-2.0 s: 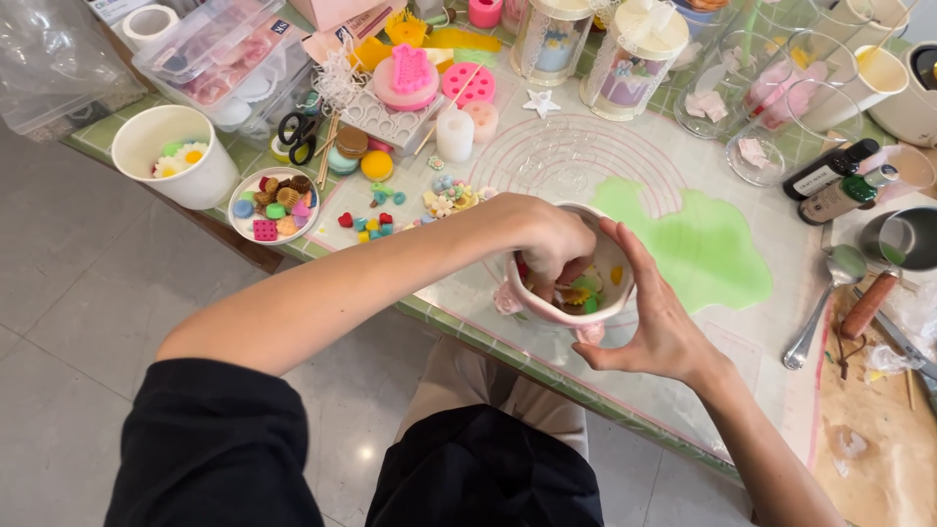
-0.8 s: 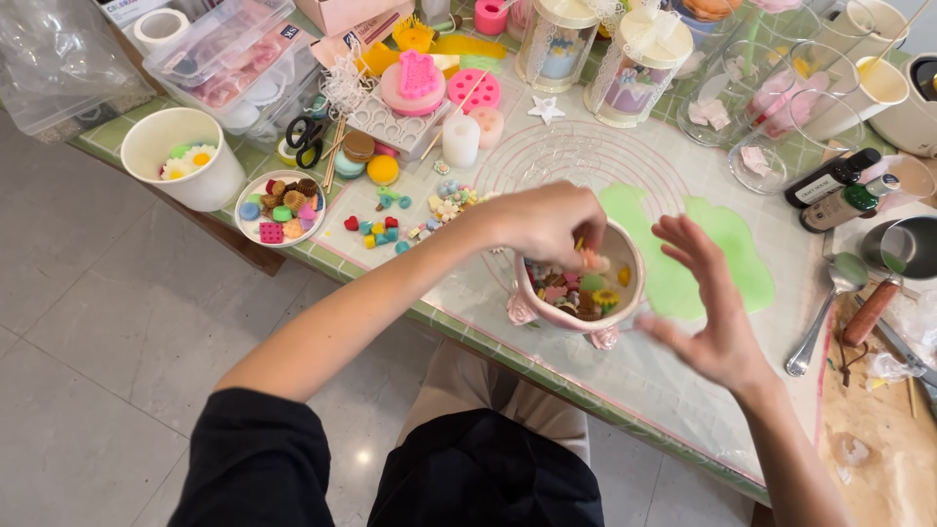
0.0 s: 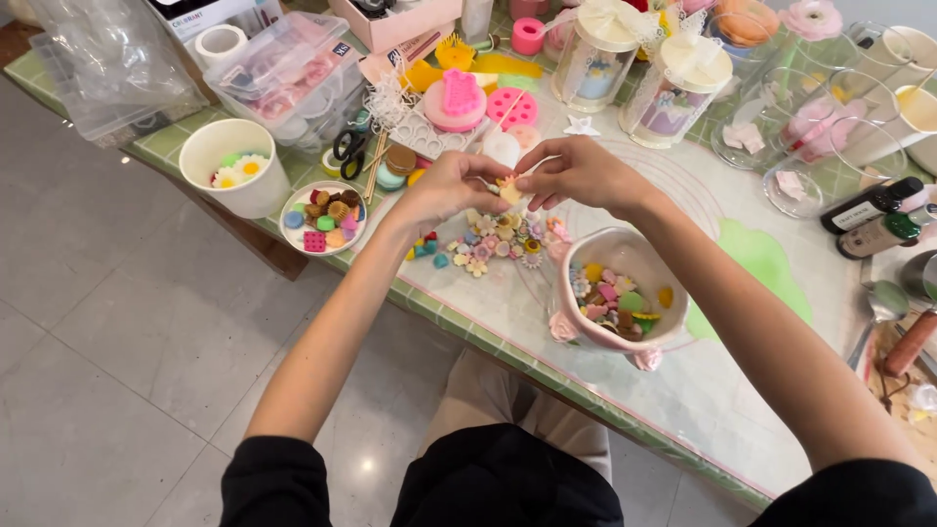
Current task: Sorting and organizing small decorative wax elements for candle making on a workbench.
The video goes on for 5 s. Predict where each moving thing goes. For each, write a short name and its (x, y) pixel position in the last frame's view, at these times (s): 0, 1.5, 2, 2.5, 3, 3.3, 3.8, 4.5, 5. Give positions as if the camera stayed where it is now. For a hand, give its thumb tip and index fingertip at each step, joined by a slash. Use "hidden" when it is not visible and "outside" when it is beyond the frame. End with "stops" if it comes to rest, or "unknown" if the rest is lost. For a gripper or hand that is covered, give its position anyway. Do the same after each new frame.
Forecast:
peach wax flower: (508, 190) (502, 229) hidden hidden hidden hidden hidden hidden hidden
left hand: (504, 206)/(513, 182) (467, 202)/(477, 195) (462, 218)/(465, 191) (469, 224)/(476, 201) (604, 306)/(617, 296) (582, 309)/(597, 296) (574, 311)/(580, 298) (599, 313)/(600, 297) (604, 292)/(618, 278)
right hand: (522, 184)/(519, 179) (507, 202)/(502, 195) (510, 248)/(507, 222) (546, 190)/(539, 175) (700, 238)/(689, 214) (710, 257)/(695, 230) (696, 265)/(683, 242) (685, 271)/(671, 247) (657, 237)/(645, 216)

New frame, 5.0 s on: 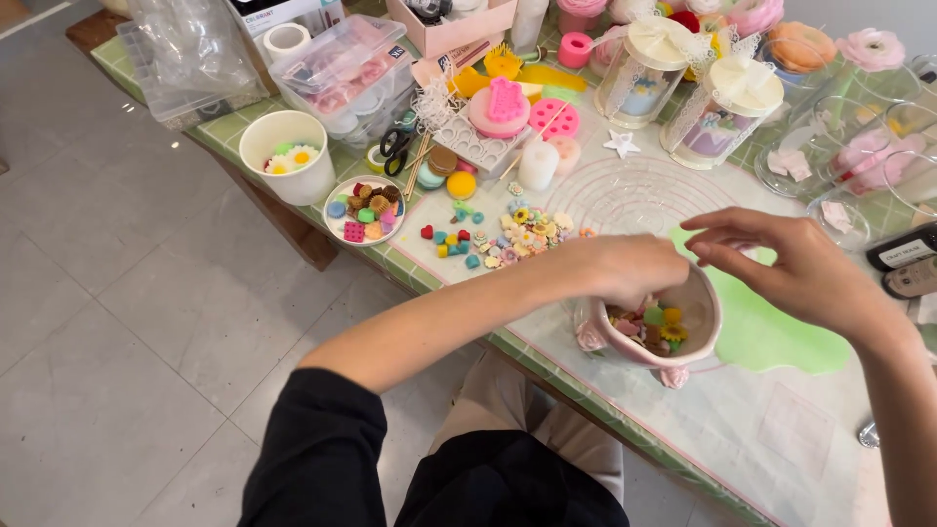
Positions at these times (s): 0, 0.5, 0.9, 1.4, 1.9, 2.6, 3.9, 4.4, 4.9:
left hand: (636, 303)/(652, 290) (550, 203)/(556, 192) (515, 208)/(529, 195) (510, 220)/(525, 194) (471, 209)/(494, 178) (468, 261)/(466, 238) (660, 357)/(693, 328) (629, 360)/(666, 340) (626, 343)/(667, 323)
right hand: (699, 251)/(688, 229) (567, 187)/(552, 183) (532, 190)/(529, 209) (541, 214)/(540, 211) (554, 218)/(548, 212) (773, 273)/(753, 256) (804, 350)/(784, 328) (796, 361)/(773, 340) (784, 359)/(760, 338)

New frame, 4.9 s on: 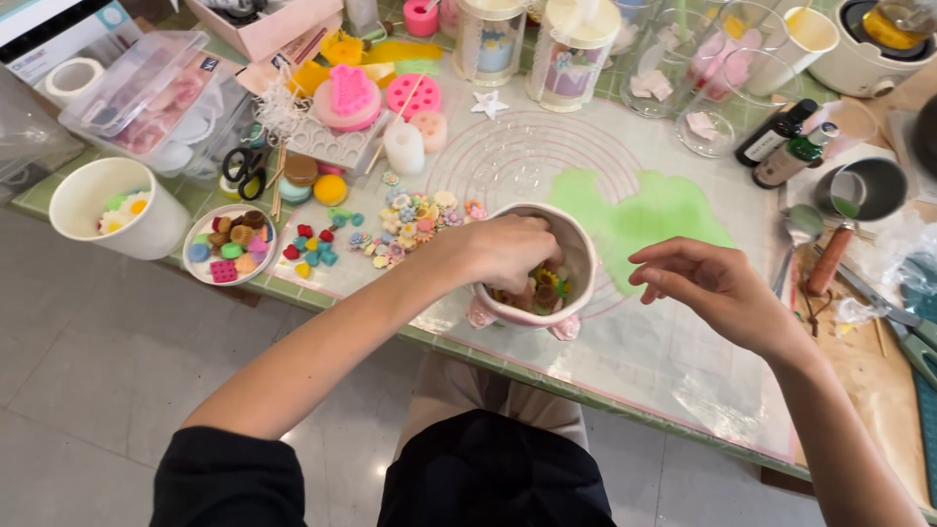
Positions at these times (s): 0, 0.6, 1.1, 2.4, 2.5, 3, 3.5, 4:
yellow wax sunflower: hidden hidden (540, 182) (440, 175) (439, 173) (435, 191) (426, 215) (424, 211)
bright pink round wax piece: hidden hidden (517, 223) (436, 188) (441, 185) (454, 206) (456, 209) (464, 205)
cream wax flower: hidden hidden hidden (415, 164) (416, 176) (392, 191) (406, 209) (407, 224)
left hand: (522, 302)/(557, 271) (512, 287)/(534, 278) (540, 215)/(546, 202) (425, 172)/(422, 167) (420, 165)/(423, 167) (399, 193)/(411, 189) (406, 207)/(411, 201) (395, 222)/(403, 216)
right hand: (653, 278)/(633, 263) (644, 268)/(624, 253) (585, 178)/(549, 169) (428, 160)/(420, 182) (428, 162)/(422, 181) (432, 206)/(420, 204) (428, 205)/(416, 211) (442, 198)/(426, 204)

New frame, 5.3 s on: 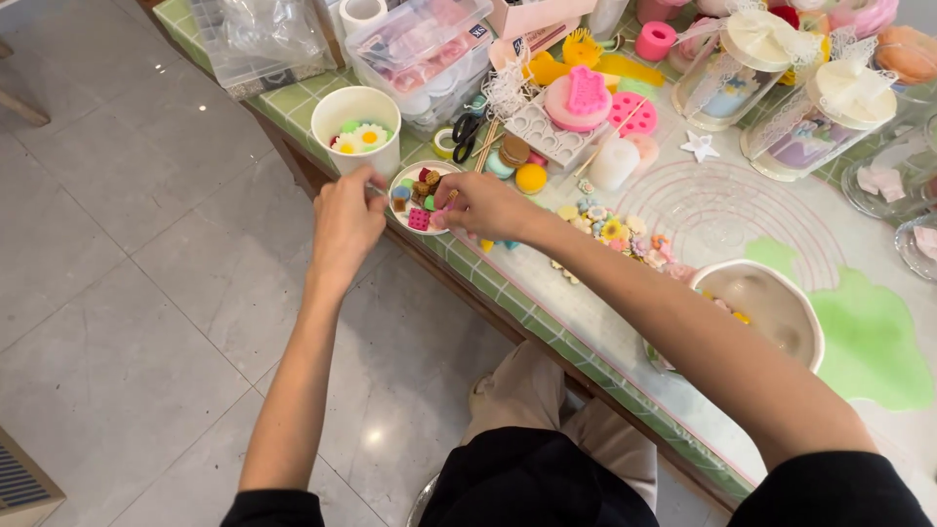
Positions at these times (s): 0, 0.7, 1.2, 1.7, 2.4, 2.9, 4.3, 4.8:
bright pink round wax piece: (439, 218) (452, 202) stops
small pink wax flower: hidden hidden hidden hidden hidden hidden (743, 269) (683, 226)
white wax daisy: hidden hidden hidden hidden hidden hidden (756, 223) (669, 184)
left hand: (380, 198)/(384, 184) (427, 208)/(418, 199) (442, 204)/(427, 195) (716, 315)/(749, 306) (713, 363)/(729, 334) (720, 351)/(715, 336) (759, 235)/(768, 217) (670, 196)/(673, 170)
right hand: (435, 223)/(443, 213) (511, 168)/(515, 160) (816, 265)/(795, 248) (843, 288)/(822, 270) (870, 318)/(845, 300) (862, 313)/(837, 298) (797, 238)/(744, 238) (695, 183)/(657, 195)

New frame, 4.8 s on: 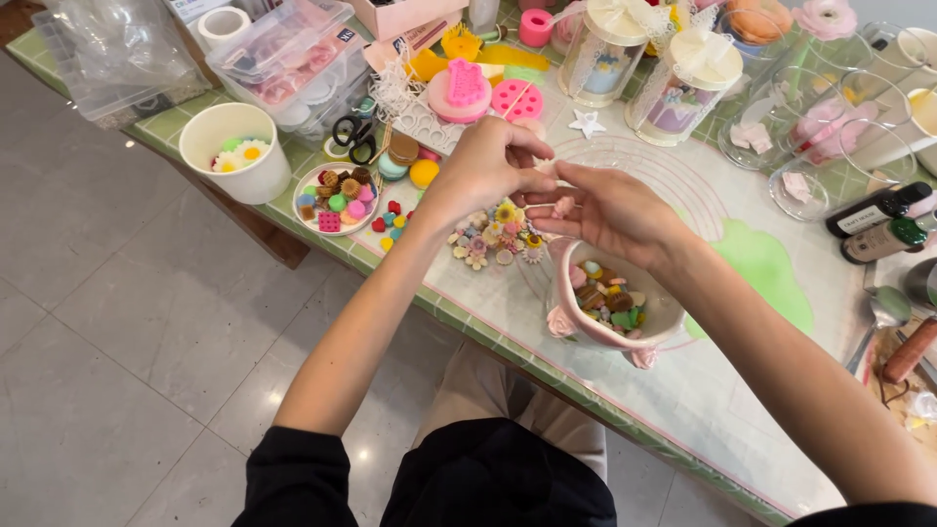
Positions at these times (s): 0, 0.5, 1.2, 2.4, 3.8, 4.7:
light green wax leaf: hidden (482, 174) hidden (260, 149) stops
small pink wax flower: (564, 206) (522, 194) hidden hidden hidden hidden
white wax daisy: (546, 168) (504, 168) (499, 200) hidden hidden hidden
left hand: (548, 180)/(549, 155) (473, 184)/(484, 163) (291, 134)/(281, 101) (548, 211)/(564, 190) (628, 306)/(636, 296) (550, 170)/(567, 140)
right hand: (565, 165)/(538, 180) (512, 158)/(499, 173) (503, 184)/(500, 198) (668, 159)/(650, 153) (750, 237)/(721, 230) (595, 156)/(554, 158)

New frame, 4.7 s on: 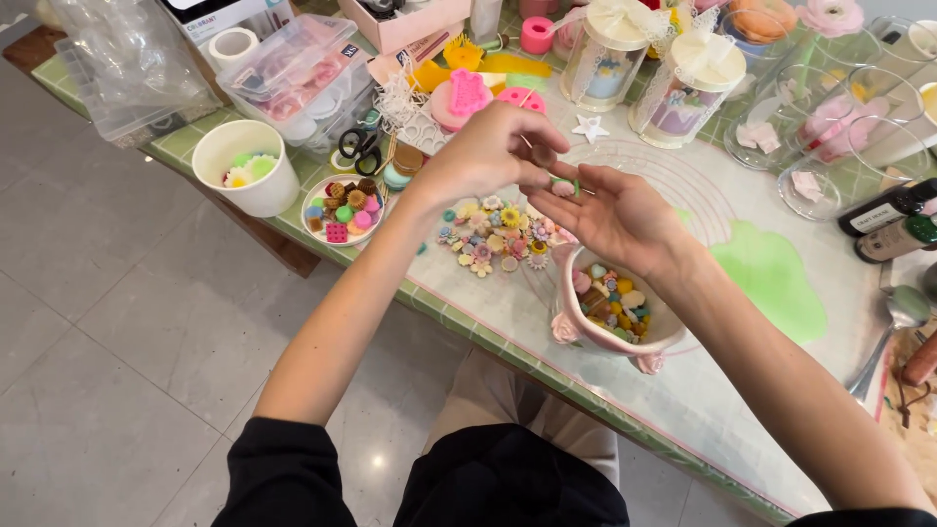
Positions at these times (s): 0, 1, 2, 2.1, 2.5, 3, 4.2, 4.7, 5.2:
pale pink round wax piece: (562, 187) (524, 200) (510, 204) (479, 201) (371, 189) (325, 218) (315, 223) stops
round green wax leaf: hidden (505, 186) (485, 196) (483, 197) (475, 200) (479, 197) (483, 212) (233, 144) (255, 170)
small green wax leaf: hidden hidden (527, 194) (529, 196) (502, 197) (505, 189) (509, 206) (514, 206) (504, 266)
left hand: (541, 181)/(558, 151) (403, 135)/(406, 124) (514, 211)/(507, 197) (512, 206)/(507, 194) (374, 184)/(378, 182) (317, 211)/(318, 217) (489, 223)/(487, 203) (254, 144)/(248, 127) (474, 239)/(477, 230)
right hand: (586, 166)/(546, 168) (530, 181)/(501, 172) (528, 175)/(500, 180) (528, 175)/(500, 180) (505, 177)/(477, 184) (504, 168)/(480, 179) (502, 172)/(479, 189) (504, 179)/(487, 191) (539, 161)/(518, 162)

